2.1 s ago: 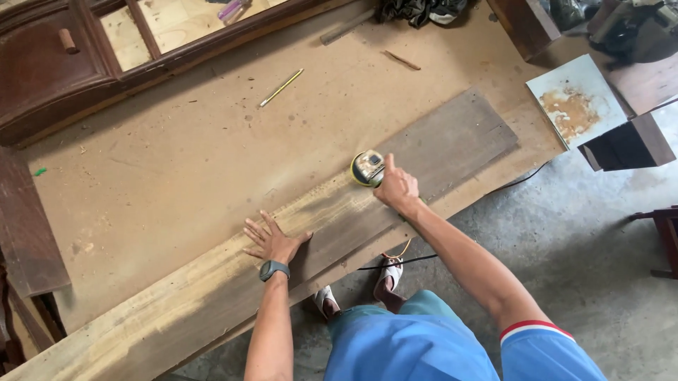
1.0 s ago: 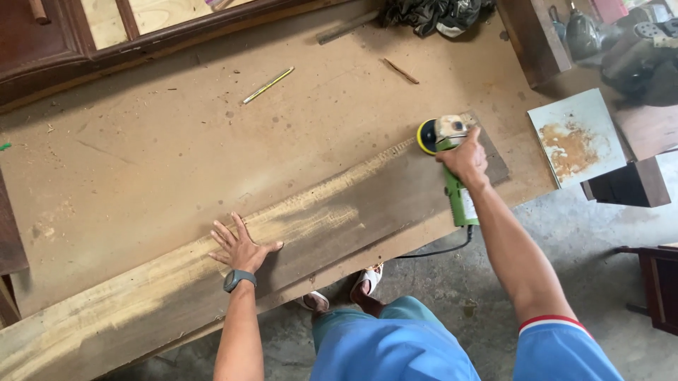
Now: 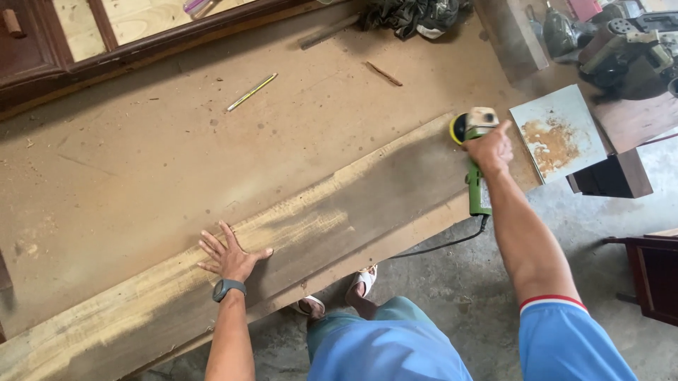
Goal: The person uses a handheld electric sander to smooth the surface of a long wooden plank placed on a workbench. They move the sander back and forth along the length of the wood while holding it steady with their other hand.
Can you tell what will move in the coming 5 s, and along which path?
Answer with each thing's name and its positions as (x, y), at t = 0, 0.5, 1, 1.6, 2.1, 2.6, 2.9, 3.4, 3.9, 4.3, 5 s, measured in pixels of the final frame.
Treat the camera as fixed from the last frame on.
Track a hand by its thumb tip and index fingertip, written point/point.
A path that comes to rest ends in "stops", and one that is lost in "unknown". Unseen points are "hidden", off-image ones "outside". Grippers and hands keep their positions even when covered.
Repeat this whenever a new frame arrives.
green electric disc sander: (477, 153) (433, 172) (306, 232) (379, 217) (332, 239) (385, 218) (453, 206) (482, 191) (365, 233) (277, 257) (414, 250)
long wooden plank: (242, 265) (228, 273) (205, 283) (195, 285) (213, 283) (227, 279) (228, 278) (240, 275) (226, 275) stops
left hand: (273, 250)/(220, 222) (274, 249)/(220, 221) (260, 260)/(208, 229) (258, 262)/(206, 235) (269, 253)/(208, 235) (269, 250)/(210, 232) (267, 250)/(209, 230) (267, 250)/(208, 231) (263, 247)/(210, 229) (208, 266)/(178, 250) (220, 262)/(194, 246)
right hand: (464, 147)/(509, 122) (416, 170)/(446, 143) (293, 235)/(308, 195) (367, 213)/(398, 183) (328, 258)/(344, 220) (380, 235)/(397, 203) (441, 206)/(467, 183) (466, 182)/(514, 161) (353, 233)/(377, 205) (273, 274)/(287, 237) (403, 248)/(438, 225)

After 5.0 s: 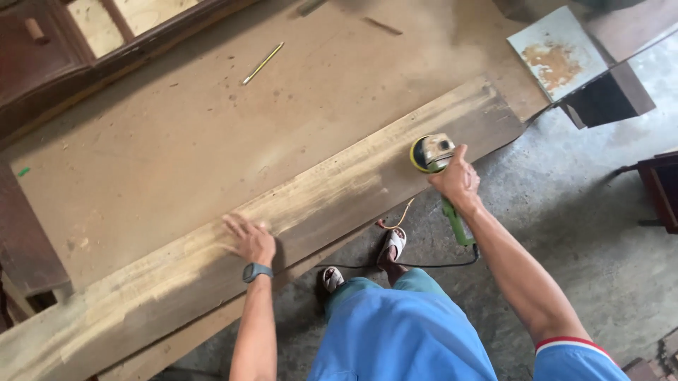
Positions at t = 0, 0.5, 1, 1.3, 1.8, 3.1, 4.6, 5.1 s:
green electric disc sander: (442, 178) (416, 181) (513, 146) (487, 142) (394, 185) (476, 173) (466, 203) (417, 219)
long wooden plank: (265, 239) (281, 230) (284, 232) (283, 233) (277, 231) (282, 234) (285, 228) (272, 237)
left hand: (260, 225)/(233, 213) (312, 201)/(295, 182) (311, 202)/(295, 182) (311, 201)/(294, 182) (309, 203)/(293, 184) stops
right hand: (431, 178)/(460, 149) (410, 200)/(425, 168) (500, 137)/(539, 117) (473, 139)/(506, 111) (391, 200)/(401, 170) (461, 175)/(489, 152) (451, 203)/(478, 181) (416, 234)/(428, 205)

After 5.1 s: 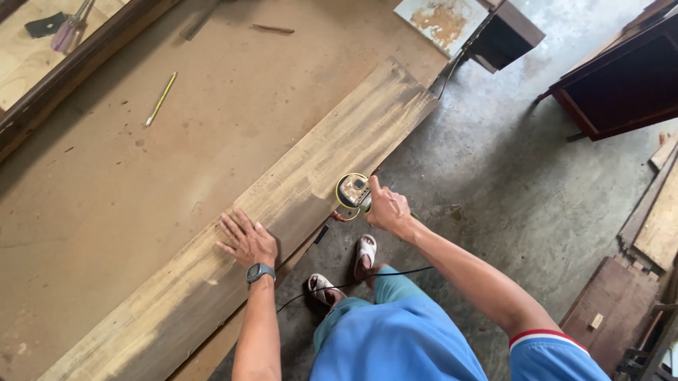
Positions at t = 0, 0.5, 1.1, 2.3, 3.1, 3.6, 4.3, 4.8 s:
green electric disc sander: (367, 200) (455, 129) (406, 175) (325, 243) (310, 258) (299, 253) (333, 247) (223, 355)
long wooden plank: (231, 265) (240, 251) (245, 255) (224, 273) (217, 277) (210, 286) (218, 275) (214, 282)
left hand: (258, 224)/(235, 209) (260, 225)/(237, 209) (258, 223)/(236, 209) (213, 326)/(183, 304) (211, 326)/(181, 305) (203, 330)/(174, 308) (202, 329)/(172, 309) outside
right hand: (369, 214)/(372, 184) (439, 129)/(468, 104) (393, 177)/(411, 151) (328, 259)/(331, 224) (295, 270)/(307, 230) (298, 272)/(306, 234) (319, 251)/(337, 221) (213, 372)/(223, 324)

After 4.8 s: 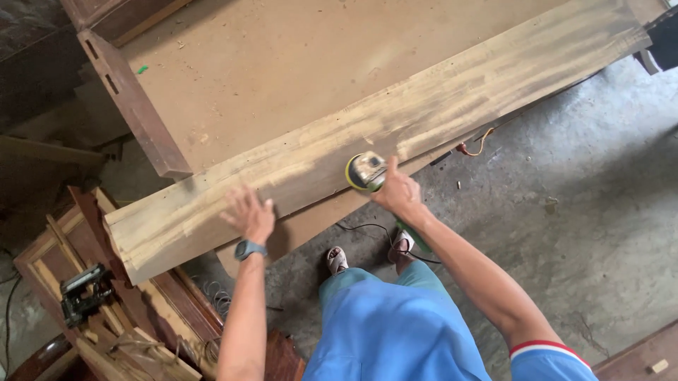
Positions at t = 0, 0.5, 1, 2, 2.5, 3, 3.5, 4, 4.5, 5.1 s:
green electric disc sander: (381, 188) (386, 178) (466, 152) (361, 172) (517, 126) (457, 154) (432, 158) (560, 116) (501, 118) (609, 71)
long wooden plank: (371, 138) (358, 144) (363, 140) (352, 152) (367, 150) (365, 148) (359, 151) (383, 134) (397, 128) (409, 112)
left hand: (270, 200)/(245, 180) (259, 213)/(232, 199) (259, 216)/(233, 201) (253, 217)/(230, 198) (253, 218)/(228, 201) (252, 217)/(225, 200) (312, 184)/(290, 167) (345, 163)/(313, 147) (408, 116)/(387, 101) (412, 112)/(392, 94)
right hand: (370, 198)/(389, 163) (384, 194)/(397, 162) (450, 148)/(493, 121) (356, 187)/(367, 155) (504, 121)/(557, 92) (446, 153)/(479, 121) (427, 174)/(445, 144) (552, 116)/(586, 90) (498, 136)/(513, 104) (597, 71)/(638, 45)

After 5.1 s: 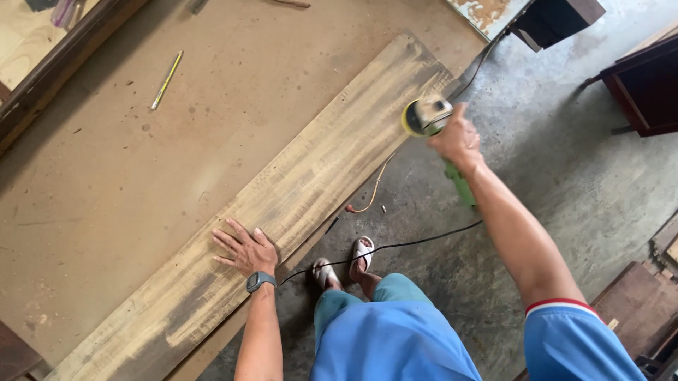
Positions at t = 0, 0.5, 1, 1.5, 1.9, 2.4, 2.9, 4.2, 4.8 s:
green electric disc sander: (440, 141) (358, 169) (413, 117) (474, 82) (453, 77) (486, 116) (479, 206) (204, 371) outside
long wooden plank: (252, 231) (252, 229) (263, 226) (262, 227) (262, 226) (254, 226) (295, 189) (207, 281) (197, 288)
left hand: (256, 230)/(227, 219) (274, 210)/(247, 196) (278, 199)/(252, 186) (278, 199)/(251, 185) (278, 199)/(251, 186) (276, 198)/(249, 186) (310, 205)/(301, 196) outside outside
right hand: (429, 142)/(457, 111) (359, 192)/(368, 150) (415, 134)/(428, 102) (461, 78)/(497, 49) (436, 76)/(465, 48) (472, 117)/(512, 86) (482, 189)/(481, 190) outside/(204, 344) outside

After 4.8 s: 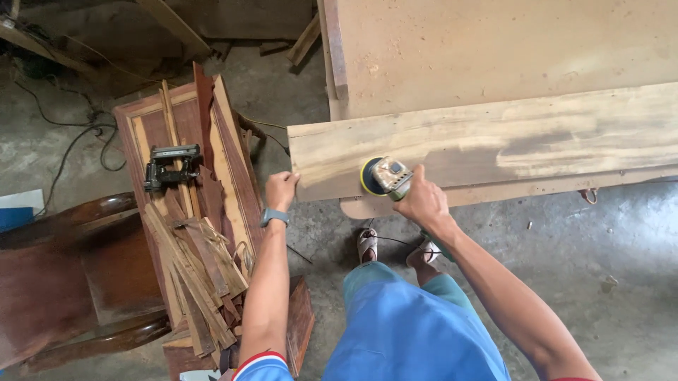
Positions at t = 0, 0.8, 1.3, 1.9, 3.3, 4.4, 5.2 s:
green electric disc sander: (405, 195) (435, 195) (555, 195) (443, 177) (573, 167) (363, 213) (367, 210)
long wooden plank: (530, 138) (547, 135) (562, 141) (567, 136) (563, 134) (515, 141) (534, 141)
left hand: (297, 178)/(297, 180) (311, 170)/(309, 178) (310, 172)/(306, 181) (308, 170)/(305, 178) (315, 160)/(311, 127) (312, 159)/(320, 134) (311, 157)/(318, 133)
right hand: (388, 206)/(413, 180) (426, 203)/(443, 185) (543, 186)/(586, 180) (430, 192)/(463, 168) (558, 161)/(600, 152) (355, 218)/(368, 202) (355, 219)/(375, 200)

